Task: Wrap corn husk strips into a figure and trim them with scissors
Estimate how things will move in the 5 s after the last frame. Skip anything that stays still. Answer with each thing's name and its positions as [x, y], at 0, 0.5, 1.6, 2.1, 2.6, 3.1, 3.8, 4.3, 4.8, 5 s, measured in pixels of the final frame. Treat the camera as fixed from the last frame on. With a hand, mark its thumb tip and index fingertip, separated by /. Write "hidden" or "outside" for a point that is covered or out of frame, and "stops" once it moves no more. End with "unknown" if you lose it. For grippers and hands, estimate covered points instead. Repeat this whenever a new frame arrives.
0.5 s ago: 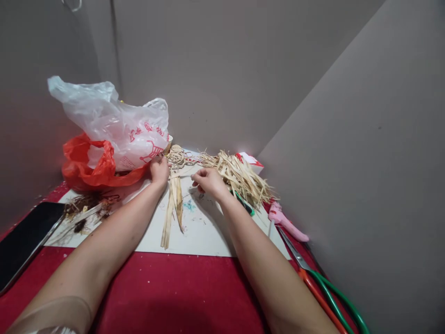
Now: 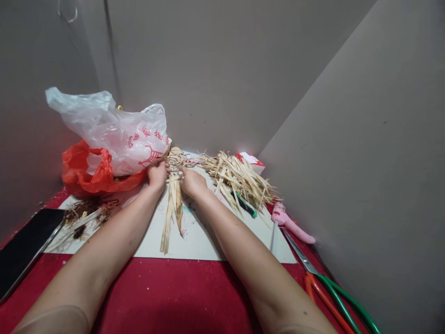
thin corn husk strip: hidden hidden hidden [188, 184] [210, 196] [204, 188] [202, 193] [218, 172] [297, 132] hidden
right hand: [184, 180]/[180, 171] [231, 165]/[232, 172] [181, 157]/[181, 160] [194, 183]/[196, 186] [206, 176]/[208, 181] [201, 183]/[202, 185] [202, 185]/[201, 188] [227, 164]/[229, 167] [291, 145]/[293, 148] [208, 174]/[208, 171]

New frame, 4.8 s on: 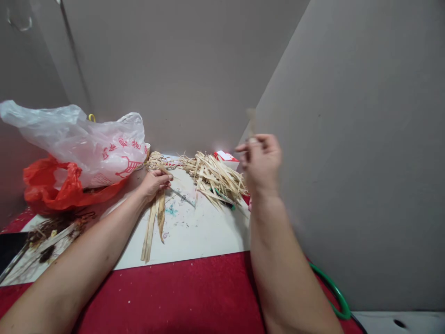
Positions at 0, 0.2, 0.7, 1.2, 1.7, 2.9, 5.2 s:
tan tapered corn husk: [161, 214] [161, 214] [161, 214] [161, 212] [166, 198] [168, 192] [174, 187]
left hand: [174, 177]/[170, 177] [177, 177]/[174, 177] [154, 166]/[154, 164] [150, 168]/[150, 165] [153, 169]/[153, 165] [173, 178]/[170, 180] [171, 175]/[168, 175]
right hand: [248, 141]/[251, 144] [183, 175]/[184, 173] [223, 163]/[222, 159] [160, 194]/[166, 197] [168, 185]/[169, 187] [173, 176]/[176, 178] [195, 161]/[197, 162]

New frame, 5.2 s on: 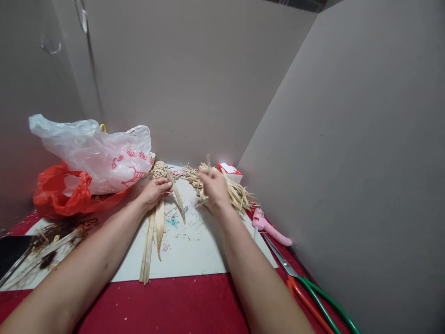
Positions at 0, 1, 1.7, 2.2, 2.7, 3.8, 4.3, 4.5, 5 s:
tan tapered corn husk: [177, 198] [181, 197] [200, 185] [217, 164] [223, 150] hidden hidden hidden hidden
left hand: [175, 185]/[172, 184] [181, 192]/[176, 193] [175, 184]/[172, 185] [172, 182]/[168, 183] [171, 181]/[171, 180] [168, 191]/[168, 190] [173, 200]/[175, 198] unknown
right hand: [199, 173]/[201, 174] [180, 191]/[184, 196] [194, 185]/[199, 190] [213, 170]/[216, 169] [224, 162]/[224, 168] [183, 192]/[187, 197] [61, 237]/[57, 241] [95, 203]/[104, 211] [164, 208]/[167, 209]

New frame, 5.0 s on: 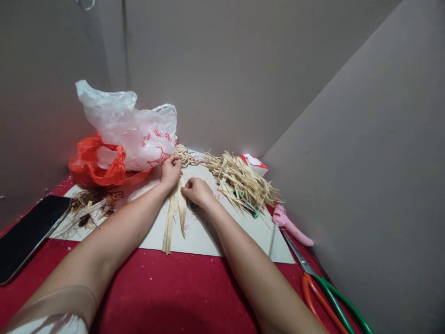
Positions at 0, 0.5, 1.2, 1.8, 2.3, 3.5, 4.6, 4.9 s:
wide pale corn husk: [181, 202] [195, 190] [178, 172] [180, 181] [185, 180] [190, 182] stops
left hand: [180, 162]/[181, 160] [197, 163]/[191, 165] [190, 163]/[186, 162] [201, 173]/[195, 174] [208, 171]/[202, 167] [211, 177]/[202, 178] [209, 171]/[202, 173] [207, 170]/[200, 171]
right hand: [185, 189]/[187, 191] [200, 178]/[201, 179] [193, 185]/[192, 188] [222, 167]/[224, 163] [215, 167]/[214, 164] [227, 166]/[232, 160] [204, 168]/[212, 177] [216, 169]/[217, 172]

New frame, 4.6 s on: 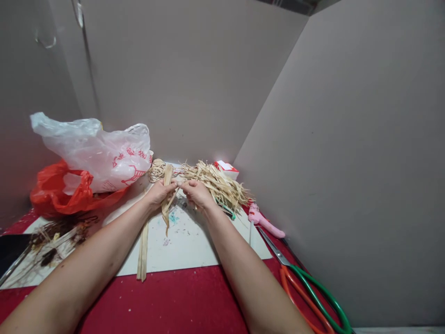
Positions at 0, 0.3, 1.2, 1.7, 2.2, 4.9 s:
wide pale corn husk: [167, 198] [165, 199] [167, 200] [174, 196] [176, 196] [164, 202]
left hand: [182, 184]/[177, 186] [181, 184]/[174, 185] [173, 178]/[179, 185] [170, 174]/[181, 179] [178, 183]/[172, 185] [168, 188]/[167, 180]
right hand: [177, 182]/[186, 189] [188, 181]/[190, 183] [253, 141]/[251, 144] [198, 165]/[198, 167] [174, 184]/[177, 186] unknown

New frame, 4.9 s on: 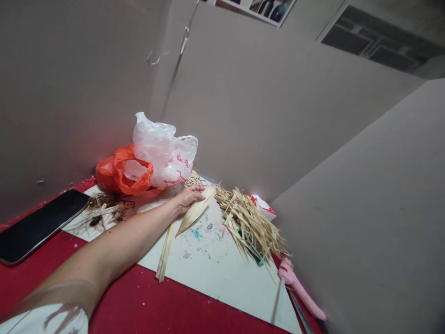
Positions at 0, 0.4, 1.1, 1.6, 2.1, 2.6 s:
left hand: [204, 200]/[203, 191] [207, 201]/[209, 192] [213, 198]/[210, 193] [212, 197]/[206, 197] [210, 192]/[207, 189] [207, 189]/[207, 193]

